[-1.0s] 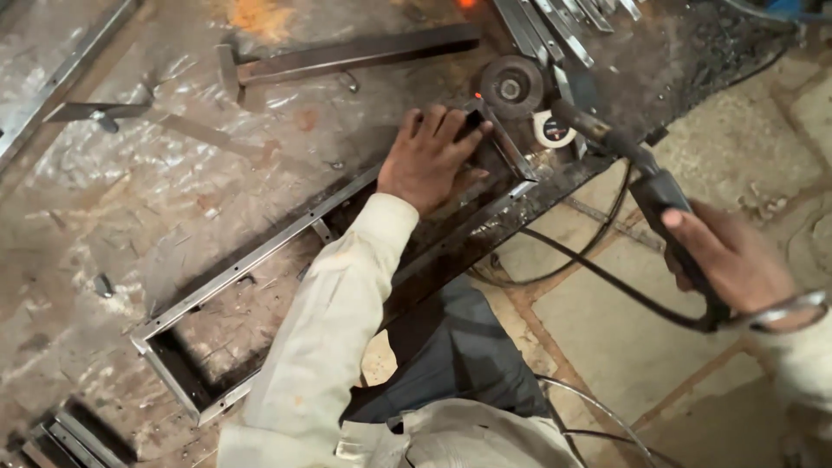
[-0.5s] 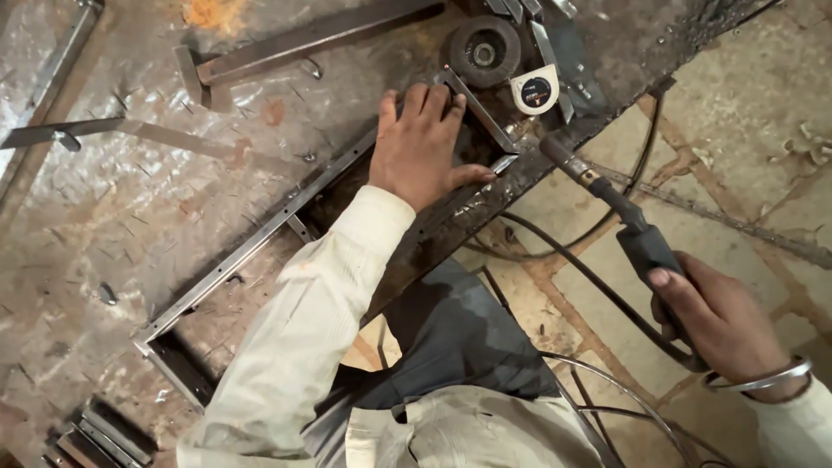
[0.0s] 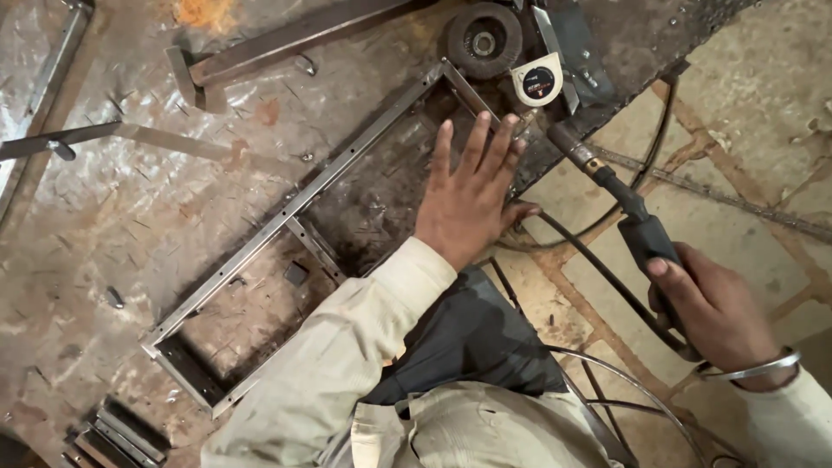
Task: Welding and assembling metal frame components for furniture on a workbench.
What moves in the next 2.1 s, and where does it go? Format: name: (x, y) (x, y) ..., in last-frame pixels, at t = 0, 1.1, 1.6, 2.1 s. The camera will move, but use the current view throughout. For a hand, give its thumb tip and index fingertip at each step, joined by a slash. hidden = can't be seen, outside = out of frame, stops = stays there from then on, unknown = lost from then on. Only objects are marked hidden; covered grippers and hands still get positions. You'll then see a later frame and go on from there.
black MIG welding torch: (642, 235) (634, 248) (622, 256) (613, 256)
left hand: (537, 210)/(520, 139) (492, 186)/(481, 121) stops
right hand: (654, 260)/(654, 274) (647, 274)/(654, 292) (637, 281)/(645, 301) (621, 280)/(637, 306)

